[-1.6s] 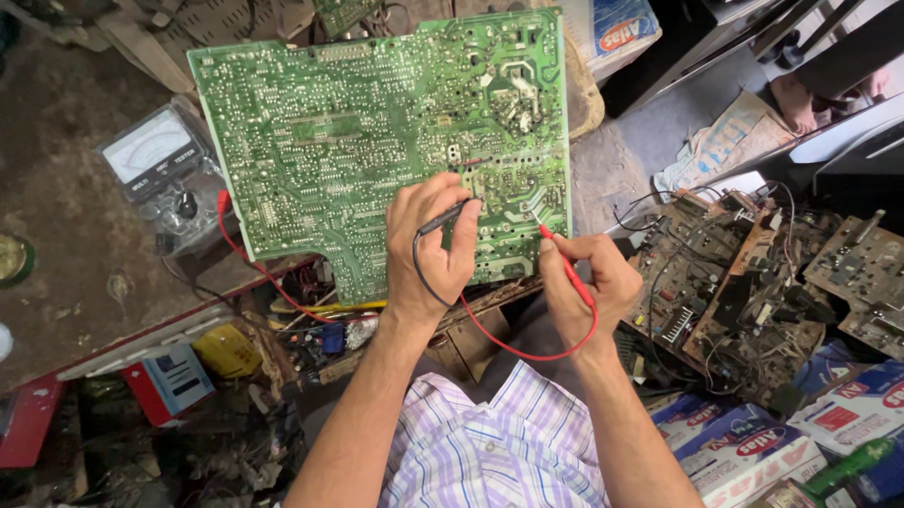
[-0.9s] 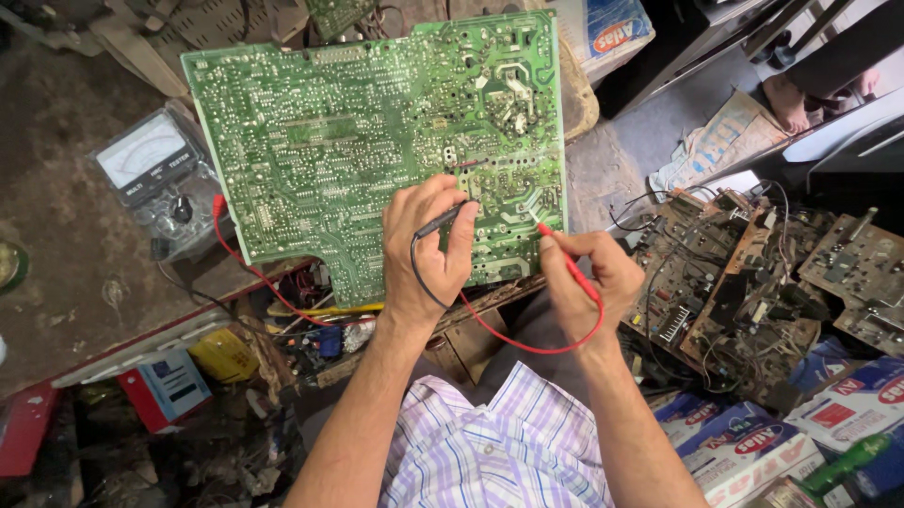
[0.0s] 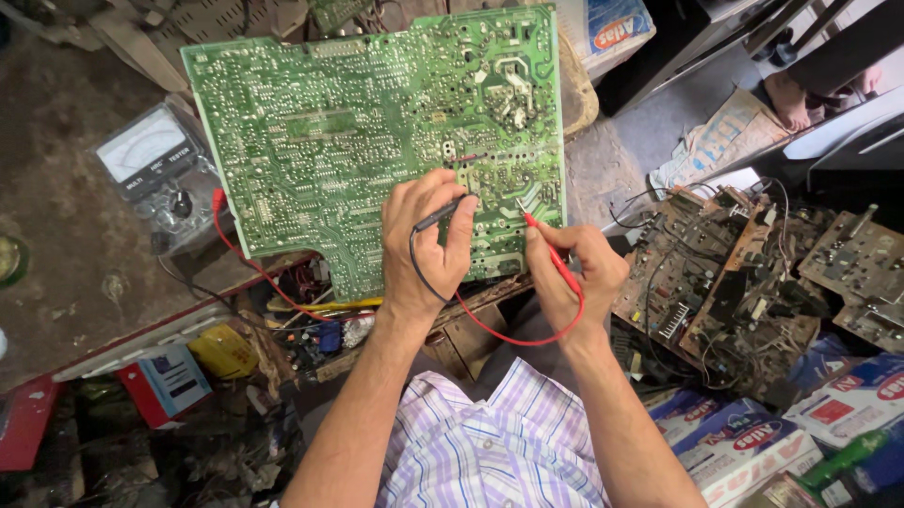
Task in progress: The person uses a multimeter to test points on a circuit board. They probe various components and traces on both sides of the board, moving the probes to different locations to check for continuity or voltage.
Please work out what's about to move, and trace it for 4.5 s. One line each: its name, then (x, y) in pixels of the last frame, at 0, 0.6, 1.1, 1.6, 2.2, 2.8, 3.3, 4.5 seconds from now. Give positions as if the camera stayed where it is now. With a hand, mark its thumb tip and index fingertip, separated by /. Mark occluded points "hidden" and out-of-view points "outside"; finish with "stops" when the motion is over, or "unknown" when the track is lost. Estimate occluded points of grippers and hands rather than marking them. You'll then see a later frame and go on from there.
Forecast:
red multimeter probe: (552, 253) (578, 244) (584, 273) (576, 261) (570, 250) (565, 253) (570, 238) (573, 249)
black multimeter probe: (439, 213) (440, 217) (443, 201) (460, 206) (467, 202) (467, 201) (476, 202) (468, 209)
left hand: (472, 204)/(460, 193) (472, 203)/(459, 191) (473, 193)/(461, 182) (500, 206)/(487, 196) (504, 205)/(491, 195) (503, 207)/(491, 198) (505, 204)/(489, 198) (502, 217)/(488, 208)
right hand: (538, 231)/(547, 234) (561, 219)/(568, 222) (562, 252)/(573, 251) (555, 238)/(562, 237) (548, 237)/(557, 223) (542, 238)/(546, 225) (542, 226)/(543, 215) (550, 232)/(554, 224)

